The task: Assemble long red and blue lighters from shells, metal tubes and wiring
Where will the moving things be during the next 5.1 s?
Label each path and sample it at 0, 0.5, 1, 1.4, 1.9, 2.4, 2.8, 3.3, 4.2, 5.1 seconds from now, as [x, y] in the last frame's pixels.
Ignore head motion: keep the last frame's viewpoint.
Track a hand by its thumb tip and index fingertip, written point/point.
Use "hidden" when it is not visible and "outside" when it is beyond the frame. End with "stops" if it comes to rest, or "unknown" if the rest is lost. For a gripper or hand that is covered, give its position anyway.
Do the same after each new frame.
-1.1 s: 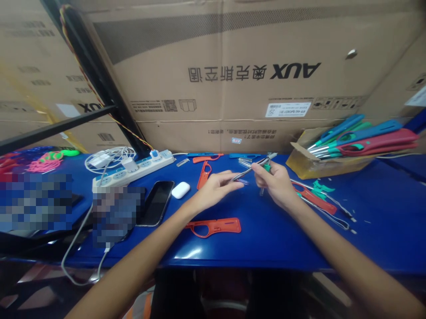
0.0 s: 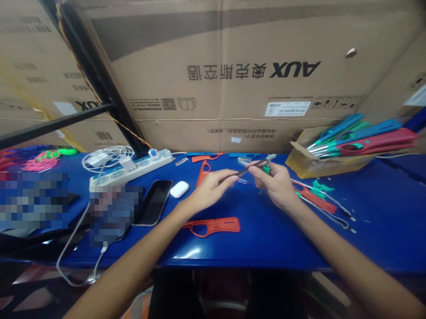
metal tube with green collar and wires: [266, 169] [267, 164] [261, 163] [261, 165] [258, 169] [248, 174] [241, 172] [238, 175] stops
left hand: [238, 178]/[243, 180] [237, 176]/[242, 182] [222, 172]/[224, 180] [221, 174]/[224, 181] [220, 175]/[222, 175] [226, 178]/[229, 171] [229, 173]/[225, 165] [234, 179]/[231, 175] [233, 176]/[236, 174] [235, 179]/[235, 177]
right hand: [250, 168]/[247, 167] [257, 161]/[257, 168] [262, 166]/[256, 163] [261, 167]/[255, 164] [259, 171]/[255, 169] [251, 177]/[247, 173] [248, 176]/[243, 168] [245, 178]/[240, 171] [248, 176]/[242, 170] [245, 179]/[238, 174]

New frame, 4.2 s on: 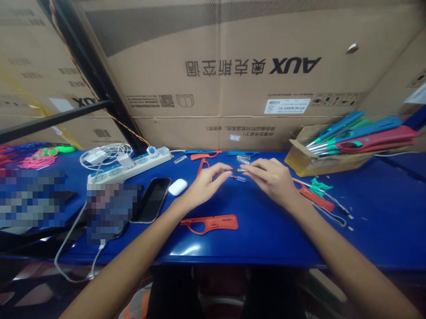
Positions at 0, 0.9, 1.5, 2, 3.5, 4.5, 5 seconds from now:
metal tube with green collar and wires: [240, 171] [237, 173] [237, 182] [247, 181] [231, 161] [225, 166] [230, 177]
left hand: [231, 173]/[234, 171] [233, 176]/[233, 175] [233, 182]/[233, 185] [235, 183]/[236, 183] [232, 169]/[233, 181] [234, 173]/[240, 173] [238, 181]/[243, 174]
right hand: [247, 174]/[240, 168] [243, 177]/[237, 172] [242, 184]/[235, 180] [241, 184]/[238, 174] [243, 168]/[230, 177] [238, 174]/[238, 183] [239, 177]/[243, 187]

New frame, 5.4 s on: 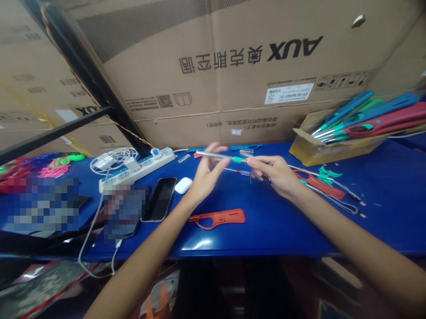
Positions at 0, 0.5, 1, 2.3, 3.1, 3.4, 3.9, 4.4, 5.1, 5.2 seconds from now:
metal tube with green collar and wires: [237, 159] [232, 173] [216, 167] [200, 220] [211, 220] [213, 219] [213, 219] [214, 218] [210, 217] [210, 217]
red lighter shell half: [220, 217] [220, 217] [220, 217] [234, 219] [246, 221] [248, 221] stops
left hand: [228, 160]/[221, 142] [240, 174]/[242, 165] [229, 171]/[236, 163] [208, 223]/[215, 216] [225, 223]/[228, 217] [170, 208]/[163, 194] [195, 225]/[193, 210] [217, 222]/[221, 208] [213, 219]/[218, 215] [212, 218]/[218, 215]
right hand: [247, 161]/[248, 171] [241, 169]/[240, 175] [245, 173]/[245, 164] [238, 220]/[234, 220] [251, 222]/[246, 221] [251, 221]/[247, 220] [250, 220]/[247, 220] [251, 221]/[247, 220] [250, 222]/[250, 223] [250, 222]/[250, 223]

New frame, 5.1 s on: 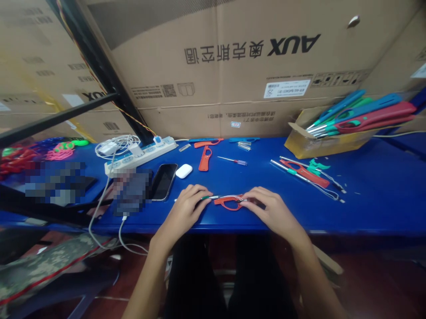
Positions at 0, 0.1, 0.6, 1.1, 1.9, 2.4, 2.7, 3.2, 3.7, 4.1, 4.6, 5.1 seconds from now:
metal tube with green collar and wires: [207, 198] [208, 197] [207, 199] [212, 194] [212, 195] [213, 197] [213, 197] [213, 199] [214, 196] [212, 195] [212, 202] [213, 204]
left hand: [210, 199]/[215, 197] [209, 199]/[214, 197] [211, 201]/[217, 197] [220, 197]/[224, 188] [219, 197]/[225, 189] [219, 199]/[224, 192] [219, 200]/[224, 193] [223, 202]/[228, 198] [219, 198]/[224, 196] [217, 196]/[221, 193] [222, 203]/[225, 203] [223, 205]/[226, 205]
right hand: [243, 202]/[242, 204] [243, 202]/[242, 204] [243, 202]/[241, 203] [246, 202]/[243, 201] [246, 201]/[244, 201] [248, 200]/[246, 198] [253, 195]/[247, 188] [249, 193]/[245, 194] [251, 193]/[248, 184] [245, 201]/[246, 202] [252, 202]/[250, 204] [253, 203]/[249, 205]

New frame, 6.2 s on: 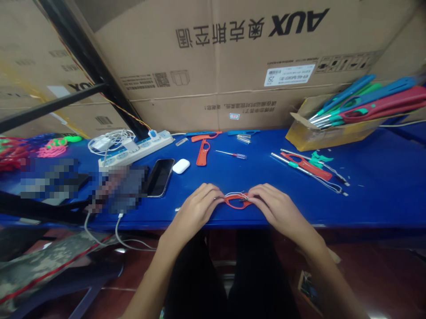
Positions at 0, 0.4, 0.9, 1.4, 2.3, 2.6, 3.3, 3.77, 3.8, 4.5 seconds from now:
metal tube with green collar and wires: [211, 200] [212, 201] [211, 202] [212, 200] [221, 198] [222, 198] [222, 197] [217, 201] [217, 201] [212, 204]
left hand: [223, 200]/[226, 200] [225, 203]/[228, 204] [225, 203]/[223, 204] [224, 202]/[224, 199] [235, 196]/[232, 199] [235, 197]/[232, 198] [241, 192]/[241, 193] [234, 193]/[240, 185] [232, 194]/[237, 186] [229, 203]/[234, 201]
right hand: [252, 198]/[248, 202] [251, 199]/[248, 202] [252, 199]/[248, 203] [254, 211]/[246, 201] [253, 209]/[245, 200] [254, 210]/[245, 200] [252, 209]/[242, 197] [248, 207]/[243, 199] [248, 207]/[243, 199] [243, 208]/[242, 200]

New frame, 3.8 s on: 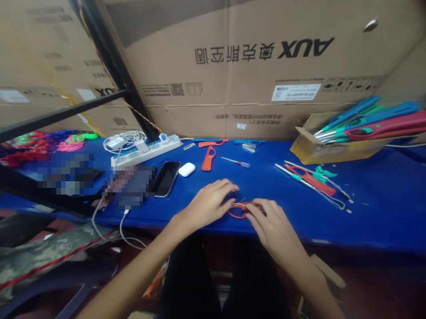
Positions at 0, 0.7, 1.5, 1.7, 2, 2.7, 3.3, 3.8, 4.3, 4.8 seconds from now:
left hand: [234, 200]/[240, 193] [231, 209]/[235, 208] [230, 210]/[233, 208] [231, 210]/[233, 209] [234, 204]/[234, 200] [238, 188]/[236, 193] [219, 191]/[221, 190] [223, 198]/[226, 199] [219, 200]/[222, 199] [220, 200]/[225, 201]
right hand: [249, 215]/[244, 207] [245, 215]/[244, 208] [244, 215]/[243, 207] [243, 215]/[244, 207] [242, 214]/[243, 206] [241, 213]/[242, 204] [243, 211]/[243, 200] [242, 211]/[242, 201] [230, 205]/[226, 199] [228, 209]/[225, 201]

